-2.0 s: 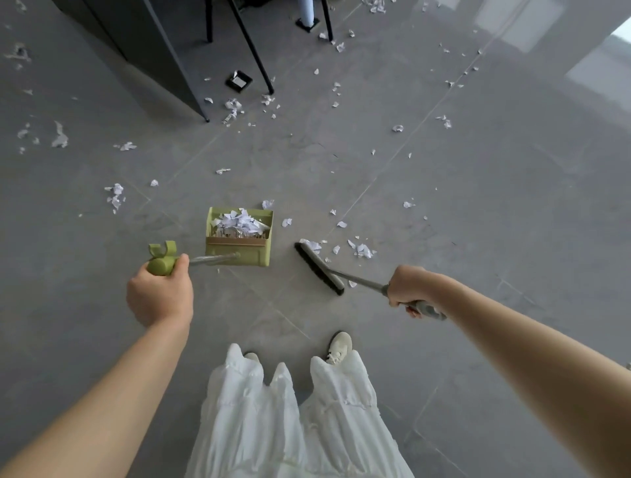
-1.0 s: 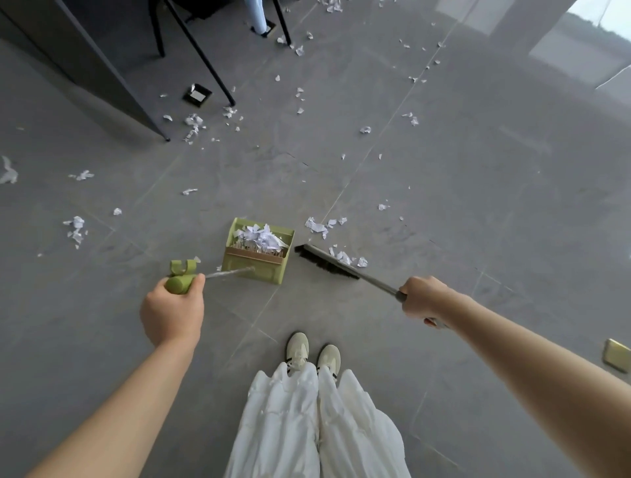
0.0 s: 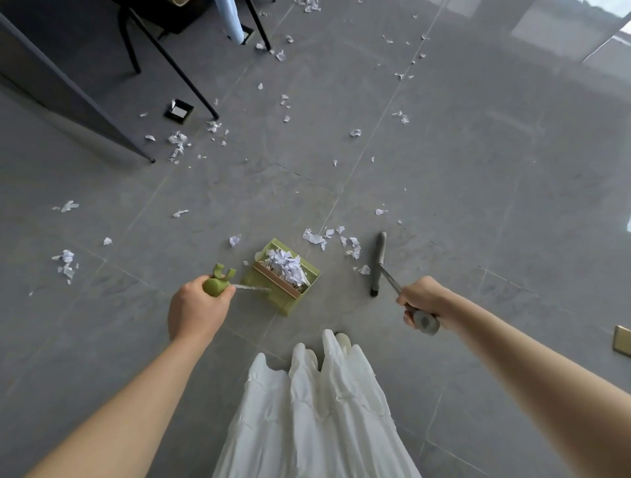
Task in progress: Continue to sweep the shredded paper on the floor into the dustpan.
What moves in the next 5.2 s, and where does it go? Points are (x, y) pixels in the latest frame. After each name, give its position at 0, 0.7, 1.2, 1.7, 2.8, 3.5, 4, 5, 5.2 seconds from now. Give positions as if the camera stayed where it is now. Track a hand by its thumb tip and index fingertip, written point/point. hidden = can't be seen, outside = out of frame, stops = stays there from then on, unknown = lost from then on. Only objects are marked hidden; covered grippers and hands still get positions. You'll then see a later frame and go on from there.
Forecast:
green long-handled dustpan: (277, 285) (294, 269) (301, 283) (294, 299) (297, 285) (341, 173) (372, 90) outside outside
grey broom: (385, 272) (342, 249) (359, 248) (376, 259) (353, 271) (439, 218) (439, 144) outside (375, 14)
heap of white shredded paper: (286, 266) (303, 252) (312, 265) (308, 283) (306, 270) (350, 158) (378, 75) outside outside
left hand: (231, 284)/(220, 295) (256, 273)/(246, 278) (261, 286)/(251, 290) (246, 307)/(239, 302) (260, 289)/(248, 298) (304, 170)/(297, 178) (328, 79)/(321, 90) outside outside
right hand: (405, 303)/(408, 302) (399, 294)/(394, 301) (433, 296)/(422, 300) (427, 311)/(421, 314) (408, 323)/(410, 327) (458, 225)/(454, 221) (450, 138)/(453, 135) (438, 17)/(436, 21) (430, 38)/(426, 42)

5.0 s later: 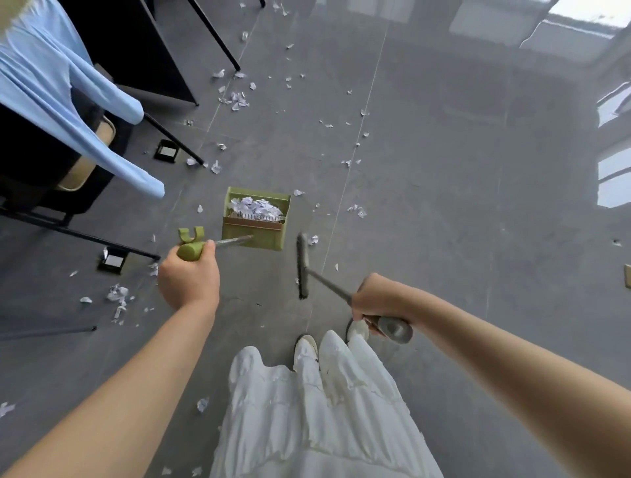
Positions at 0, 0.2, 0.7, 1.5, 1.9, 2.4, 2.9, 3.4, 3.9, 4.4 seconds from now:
green long-handled dustpan: (253, 229) (253, 214) (274, 196) (304, 175) (306, 170) (284, 148) (276, 110) (301, 93) (306, 86) (300, 63)
grey broom: (315, 276) (287, 295) (324, 265) (372, 227) (380, 179) (339, 161) (353, 118) (376, 132) (390, 70) (352, 103)
heap of white shredded paper: (255, 209) (255, 194) (274, 178) (305, 158) (304, 153) (282, 130) (277, 95) (302, 78) (308, 71) (301, 49)
left hand: (207, 238)/(198, 251) (208, 228)/(200, 243) (232, 208)/(224, 225) (263, 189)/(255, 206) (265, 184)/(258, 201) (244, 158)/(238, 175) (235, 115)/(229, 132) (261, 93)/(254, 110) (266, 86)/(260, 101) (264, 59)/(258, 76)
right hand: (364, 313)/(363, 313) (360, 326)/(356, 323) (392, 277)/(393, 273) (445, 221)/(430, 225) (442, 190)/(431, 194) (389, 173)/(391, 169) (403, 135)/(405, 129) (450, 126)/(443, 134) (436, 93)/(431, 100) (420, 105)/(411, 113)

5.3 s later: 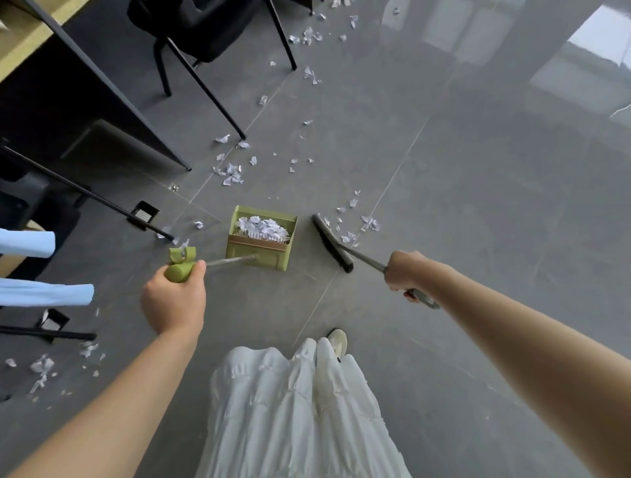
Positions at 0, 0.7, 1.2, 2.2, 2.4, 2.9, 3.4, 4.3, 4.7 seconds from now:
green long-handled dustpan: (258, 248) (292, 213) (306, 196) (300, 144) (299, 140) (302, 141) (300, 141) (315, 93) (333, 64)
grey broom: (343, 248) (372, 214) (388, 189) (373, 127) (357, 121) (333, 118) (345, 124) (366, 76) (411, 40)
heap of white shredded paper: (262, 229) (298, 195) (313, 179) (311, 133) (309, 130) (312, 130) (309, 129) (324, 79) (340, 50)
left hand: (198, 258)/(190, 276) (235, 218)/(229, 236) (254, 196)/(246, 212) (267, 139)/(257, 142) (270, 137)/(262, 140) (271, 139)/(263, 143) (273, 139)/(264, 144) (288, 88)/(279, 95) (303, 53)/(296, 61)
right hand: (402, 279)/(396, 280) (434, 245)/(423, 247) (442, 223)/(436, 226) (394, 157)/(393, 155) (386, 152)/(383, 160) (390, 140)/(381, 150) (380, 157)/(376, 163) (406, 107)/(408, 107) (442, 68)/(437, 74)

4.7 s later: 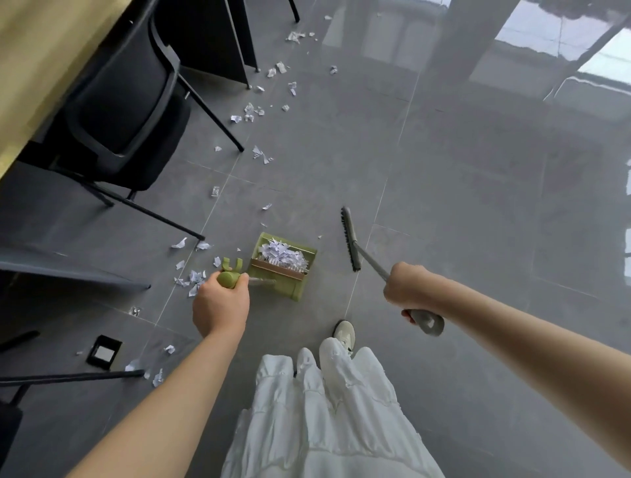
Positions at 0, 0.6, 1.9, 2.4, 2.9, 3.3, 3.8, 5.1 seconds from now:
green long-handled dustpan: (278, 274) (285, 185) (263, 73) (266, 52) (297, 26) (324, 3) outside outside
grey broom: (361, 251) (313, 274) (313, 136) (321, 87) (360, 44) (370, 33) outside outside
heap of white shredded paper: (283, 255) (286, 165) (261, 56) (262, 37) (292, 12) outside outside outside
left hand: (241, 274)/(235, 286) (247, 191)/(238, 208) (227, 75)/(224, 95) (231, 56)/(227, 77) (268, 27)/(267, 47) (290, 4)/(291, 21) outside outside
right hand: (402, 287)/(398, 297) (385, 290)/(380, 289) (381, 125)/(375, 139) (371, 81)/(369, 89) (414, 30)/(410, 43) (426, 25)/(421, 29) outside/(407, 3) outside

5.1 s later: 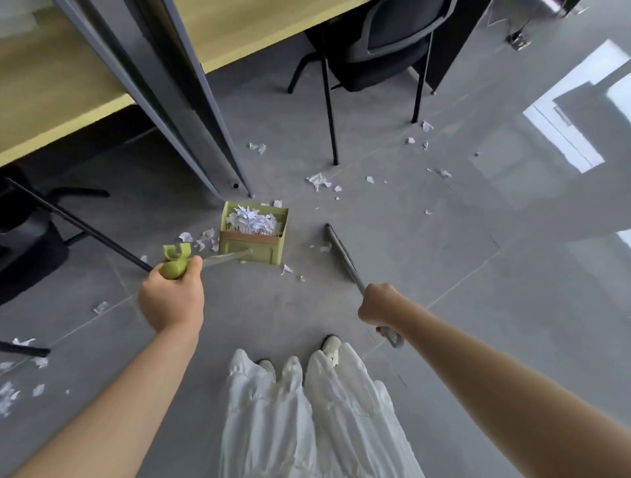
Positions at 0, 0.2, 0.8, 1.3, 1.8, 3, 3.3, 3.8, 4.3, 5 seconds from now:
green long-handled dustpan: (251, 242) (261, 227) (298, 193) (384, 174) (458, 156) (454, 88) (465, 88) (487, 84) (486, 84) (467, 124)
grey broom: (349, 265) (335, 258) (379, 215) (492, 193) (542, 168) (512, 96) (537, 85) (578, 74) (546, 70) (510, 94)
heap of white shredded paper: (253, 221) (262, 205) (303, 173) (390, 157) (463, 140) (460, 76) (471, 76) (488, 70) (486, 71) (464, 108)
left hand: (193, 254)/(186, 270) (211, 236)/(204, 258) (256, 193)/(249, 208) (345, 173)/(337, 186) (416, 155)/(411, 168) (423, 85)/(418, 95) (436, 83)/(430, 93) (459, 91)/(459, 100) (463, 95)/(461, 108) (444, 146)/(444, 159)
right hand: (369, 310)/(369, 312) (364, 301)/(365, 306) (422, 247)/(422, 248) (509, 221)/(507, 222) (561, 184)/(563, 181) (539, 116)/(534, 125) (567, 106)/(567, 112) (596, 93)/(596, 99) (560, 85)/(559, 87) (535, 106)/(541, 101)

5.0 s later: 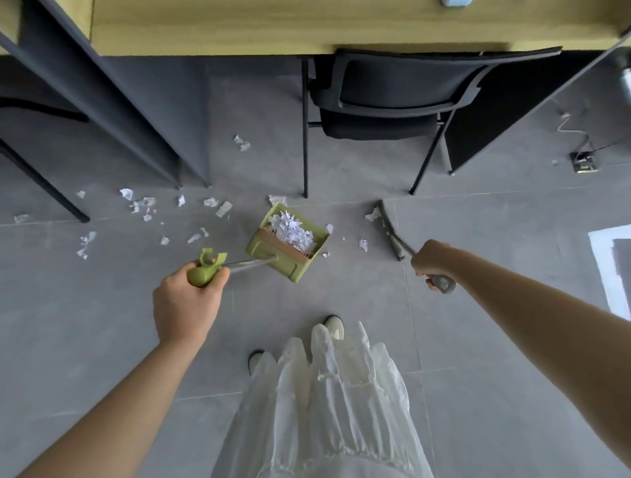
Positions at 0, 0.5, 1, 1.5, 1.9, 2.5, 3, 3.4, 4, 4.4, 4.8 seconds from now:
green long-handled dustpan: (283, 251) (171, 318) (92, 357) (88, 317) (95, 284) (95, 235) (85, 235) (55, 290) (41, 418) (53, 418) (54, 413)
grey broom: (396, 237) (284, 284) (171, 289) (201, 224) (165, 219) (178, 121) (169, 130) (154, 188) (116, 295) (112, 291) (98, 309)
heap of white shredded paper: (292, 232) (178, 297) (96, 333) (85, 293) (91, 262) (90, 216) (79, 217) (52, 270) (43, 396) (53, 397) (54, 393)
left hand: (225, 265)/(212, 281) (108, 334)/(101, 344) (19, 390)/(11, 400) outside (23, 321)/(20, 335) (34, 274)/(34, 290) (22, 281)/(21, 293) outside outside (1, 458)/outside (8, 439)/outside
right hand: (418, 266)/(420, 266) (307, 317)/(303, 320) (216, 306)/(209, 304) (225, 250)/(219, 250) (214, 219)/(206, 218) (210, 140)/(208, 140) (208, 145)/(208, 143) (195, 200)/(192, 197) (177, 292)/(181, 297) (170, 289)/(174, 291) (178, 285)/(181, 288)

